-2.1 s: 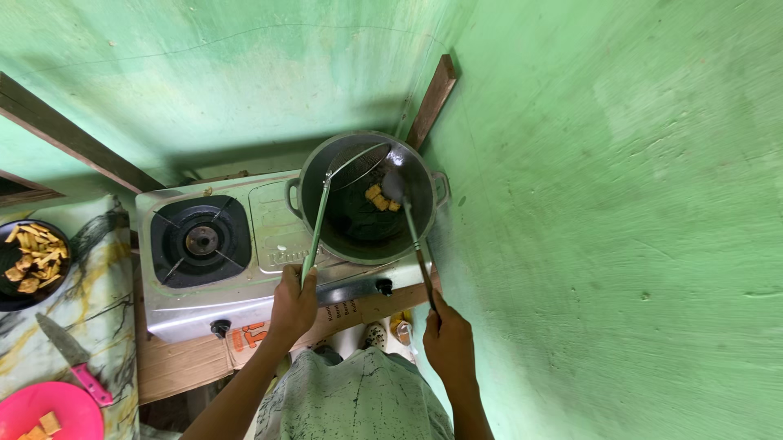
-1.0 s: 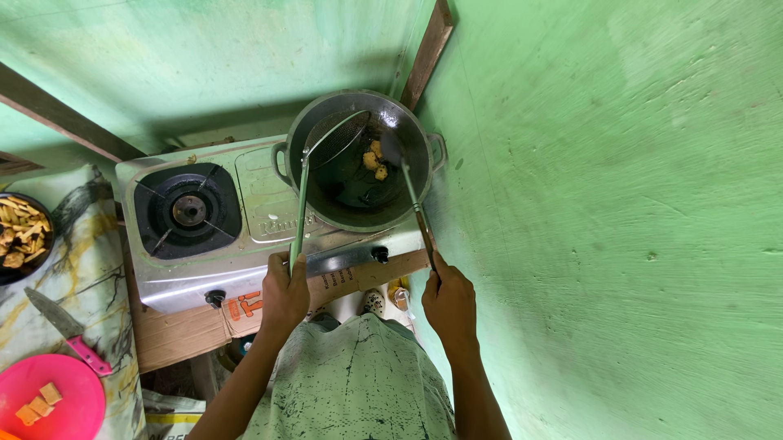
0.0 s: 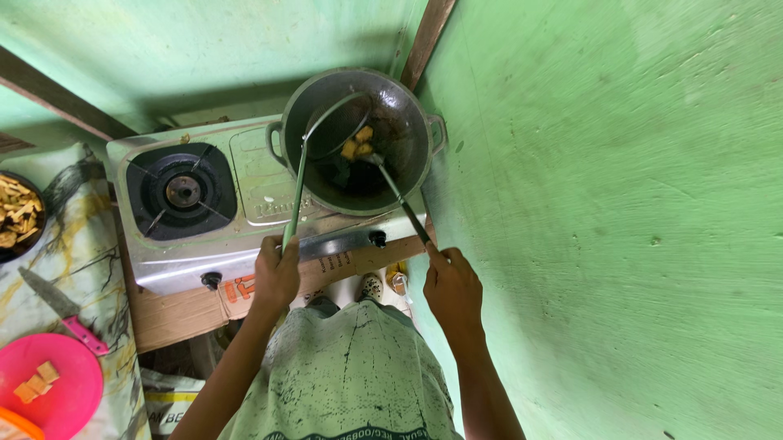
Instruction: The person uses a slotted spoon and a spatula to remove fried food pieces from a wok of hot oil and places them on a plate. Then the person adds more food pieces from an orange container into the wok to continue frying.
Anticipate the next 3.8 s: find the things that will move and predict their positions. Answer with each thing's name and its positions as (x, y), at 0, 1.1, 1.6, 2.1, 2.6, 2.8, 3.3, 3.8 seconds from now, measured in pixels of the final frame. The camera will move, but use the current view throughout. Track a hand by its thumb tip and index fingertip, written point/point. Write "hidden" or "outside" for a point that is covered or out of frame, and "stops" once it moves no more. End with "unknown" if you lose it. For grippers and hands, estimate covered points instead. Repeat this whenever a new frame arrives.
mesh strainer with green handle: (306, 144) (299, 147) (299, 140) (296, 130) (306, 143) (299, 143) (300, 143) (303, 150)
metal spatula with wooden handle: (400, 199) (392, 188) (389, 196) (404, 175) (410, 190) (414, 199) (397, 201) (387, 211)
golden fried food piece: (363, 134) (346, 132) (346, 132) (346, 132) (346, 132) (346, 132) (343, 158) (352, 148)
golden fried food piece: (363, 149) (351, 159) (351, 159) (351, 159) (351, 159) (351, 159) (353, 164) hidden
golden fried food piece: (349, 149) (332, 138) (332, 138) (332, 138) (332, 138) (332, 138) (333, 151) hidden
right hand: (433, 261)/(429, 241) (422, 245)/(421, 233) (425, 266)/(426, 249) (429, 247)/(431, 230) (436, 260)/(436, 243) (450, 277)/(449, 256) (431, 269)/(431, 251) (429, 275)/(428, 257)

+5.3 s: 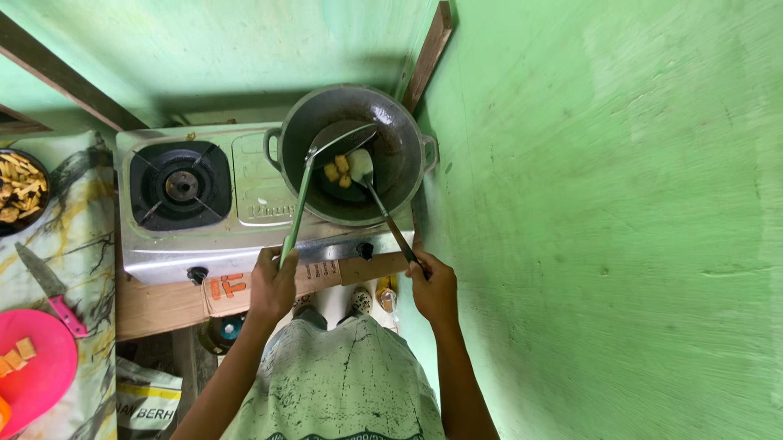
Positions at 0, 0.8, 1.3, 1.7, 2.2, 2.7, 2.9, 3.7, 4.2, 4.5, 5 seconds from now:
mesh strainer with green handle: (310, 160) (307, 175) (306, 163) (301, 156) (297, 157) (295, 167) (293, 169) (286, 163) (280, 161) (305, 178) (297, 174)
metal spatula with wooden handle: (384, 213) (376, 228) (364, 236) (365, 233) (391, 229) (386, 233) (384, 234) (359, 229) (371, 216) (370, 210) (384, 239)
golden fried food piece: (341, 163) (336, 178) (321, 187) (327, 183) (334, 180) (334, 180) (334, 180) (330, 175) (339, 145) (339, 155) (333, 149)
golden fried food piece: (345, 181) (344, 188) (327, 196) (328, 189) (331, 194) (349, 187) (348, 185) (343, 179) (356, 152) (352, 153) (340, 165)
golden fried food piece: (332, 172) (330, 187) (313, 191) (317, 183) (308, 187) stops
left hand: (293, 249)/(286, 253) (287, 267)/(278, 269) (283, 260)/(278, 264) (281, 260)/(276, 262) (278, 256)/(273, 259) (274, 263)/(268, 267) (272, 266)/(265, 270) (258, 253)/(264, 262) (248, 240)/(263, 250) (253, 241)/(271, 254) (245, 238)/(260, 251)
right hand: (413, 261)/(412, 250) (400, 286)/(401, 272) (400, 288)/(396, 277) (397, 302)/(398, 284) (407, 295)/(410, 279) (408, 298)/(411, 282) (404, 295)/(408, 281) (390, 284)/(387, 269) (393, 288)/(399, 270) (382, 292)/(387, 269) (412, 306)/(415, 292)

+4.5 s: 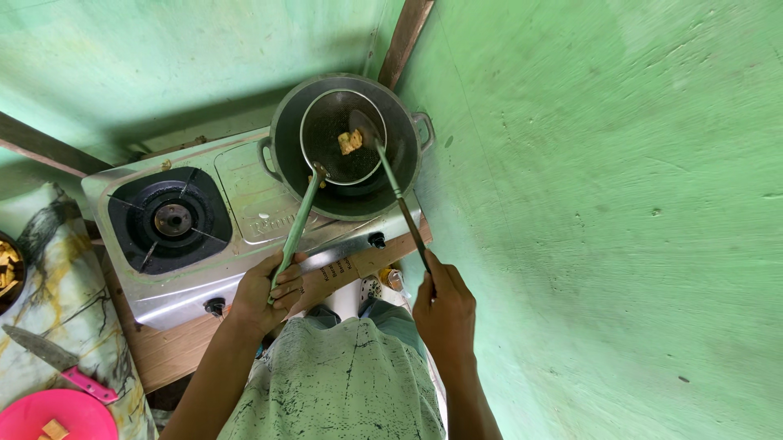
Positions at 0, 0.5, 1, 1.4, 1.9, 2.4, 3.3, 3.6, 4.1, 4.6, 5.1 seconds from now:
mesh strainer with green handle: (317, 174) (308, 171) (294, 161) (291, 155) (289, 147) (282, 153) (274, 173) (273, 180) stops
metal spatula with wooden handle: (398, 193) (412, 220) (380, 218) (387, 211) (400, 196) (388, 192) (393, 195) (385, 190) (382, 191) (398, 186) (393, 190)
golden fried food piece: (345, 143) (338, 137) (322, 125) (318, 117) (311, 106) (303, 111) (292, 132) (292, 138) (285, 135) (287, 140) (291, 138)
golden fried food piece: (356, 138) (347, 153) (332, 143) (327, 136) (321, 123) (313, 129) (303, 148) (302, 156) (296, 152) (298, 157) (302, 155)
golden fried food piece: (322, 182) (322, 182) (311, 176) (334, 150) (344, 148) (340, 138) (351, 141) (339, 133) stops
left hand: (279, 251)/(300, 259) (270, 249)/(290, 258) (261, 249)/(286, 257) (263, 247)/(287, 253) (264, 245)/(289, 248) (258, 248)/(286, 250) (253, 272)/(279, 274) (249, 278)/(276, 281) stops
right hand: (428, 274)/(428, 250) (456, 282)/(454, 266) (444, 258)/(433, 249) (449, 241)/(439, 236) (449, 227)/(440, 219) (435, 234)/(427, 223) (434, 238)/(430, 225) (428, 234)/(422, 222) (419, 238)/(416, 239) (436, 238)/(433, 235) (425, 238)/(426, 230)

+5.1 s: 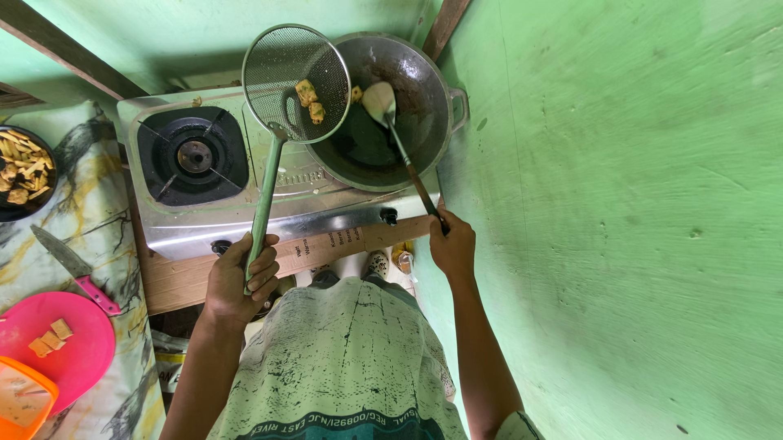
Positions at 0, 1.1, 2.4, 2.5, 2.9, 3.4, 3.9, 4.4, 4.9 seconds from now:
mesh strainer with green handle: (278, 134) (251, 122) (265, 202) (268, 208) (260, 209) (219, 165) (346, 164) (356, 150) (353, 120)
metal spatula with wooden handle: (407, 163) (395, 182) (382, 194) (381, 197) (381, 197) (410, 176) (394, 201) (404, 192) (404, 176)
golden fried food piece: (306, 92) (280, 73) (279, 159) (280, 164) (272, 165) (227, 103) (365, 123) (380, 110) (385, 81)
golden fried food piece: (316, 112) (293, 95) (293, 172) (295, 177) (287, 175) (247, 116) (377, 137) (391, 125) (393, 99)
golden fried food piece: (356, 94) (332, 126) (305, 137) (300, 142) (281, 151) (231, 82) (377, 111) (392, 96) (402, 74)
left hand: (245, 234)/(273, 240) (219, 237)/(249, 239) (257, 298)/(280, 301) (257, 300)/(280, 301) (250, 311)/(271, 310) (205, 308)/(241, 308) (317, 249)/(341, 267) (323, 231)/(342, 262) (300, 208)/(319, 227)
right hand: (433, 217)/(436, 209) (439, 236)/(437, 230) (441, 254)/(436, 245) (443, 254)/(437, 247) (445, 249)/(438, 243) (449, 243)/(449, 222) (441, 267)/(431, 252) (441, 266)/(432, 254) (431, 259)/(426, 245)

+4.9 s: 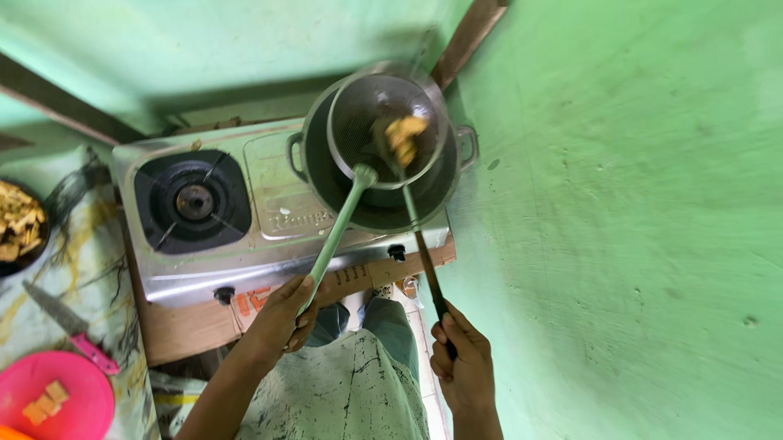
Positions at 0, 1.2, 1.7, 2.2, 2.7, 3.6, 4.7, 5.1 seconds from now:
mesh strainer with green handle: (363, 176) (366, 178) (372, 143) (373, 102) (369, 124) (360, 191) (356, 130) (365, 131)
metal spatula with wooden handle: (416, 226) (428, 242) (432, 231) (452, 207) (446, 217) (415, 253) (505, 225) (475, 232)
golden fried food piece: (396, 134) (408, 134) (424, 93) (423, 83) (422, 71) (401, 148) hidden hidden
golden fried food piece: (405, 153) (411, 159) (431, 121) (430, 110) (430, 98) (405, 170) hidden hidden
golden fried food piece: (414, 125) (430, 126) (451, 88) hidden hidden (419, 143) (421, 134) (422, 130)
left hand: (311, 273)/(330, 290) (298, 281)/(314, 303) (287, 274)/(307, 293) (276, 259)/(297, 272) (279, 281)/(300, 298) (306, 279)/(317, 303) (262, 284)/(293, 306) (264, 285)/(294, 305)
right hand: (448, 317)/(441, 298) (450, 334)/(441, 312) (453, 340)/(446, 313) (473, 345)/(465, 312) (470, 361)/(462, 331) (446, 342)/(434, 318) (502, 392)/(515, 352) (483, 384)/(484, 345)

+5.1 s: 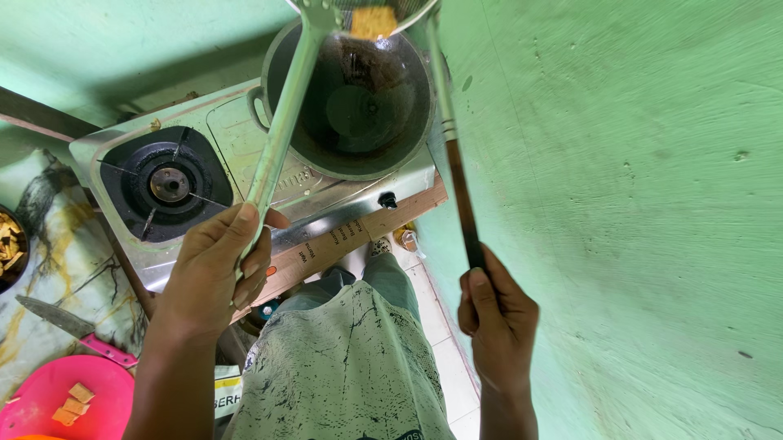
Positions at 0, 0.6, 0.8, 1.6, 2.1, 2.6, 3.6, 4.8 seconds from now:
mesh strainer with green handle: (314, 31) (320, 125) (331, 128) (317, 76) (332, 144) (335, 127) (329, 31) (333, 57)
metal spatula with wooden handle: (449, 132) (390, 182) (386, 180) (401, 133) (384, 182) (384, 178) (428, 113) (414, 143)
golden fried food piece: hidden (334, 103) (343, 103) (331, 43) (342, 118) (346, 97) hidden hidden
golden fried food piece: hidden (359, 87) (371, 95) (366, 28) (365, 105) (377, 94) hidden hidden
golden fried food piece: (373, 21) (342, 95) (352, 99) (340, 35) (350, 112) (356, 92) hidden hidden
left hand: (244, 209)/(279, 230) (275, 211)/(300, 225) (285, 214)/(307, 228) (270, 205)/(299, 213) (297, 237)/(322, 241) (293, 235)/(313, 240) (265, 210)/(294, 201) (269, 219)/(299, 221)
right hand: (478, 278)/(475, 244) (432, 268)/(418, 250) (427, 263)/(413, 243) (445, 230)/(433, 207) (421, 255)/(410, 236) (423, 262)/(411, 245) (469, 250)/(458, 220) (455, 271)/(443, 244)

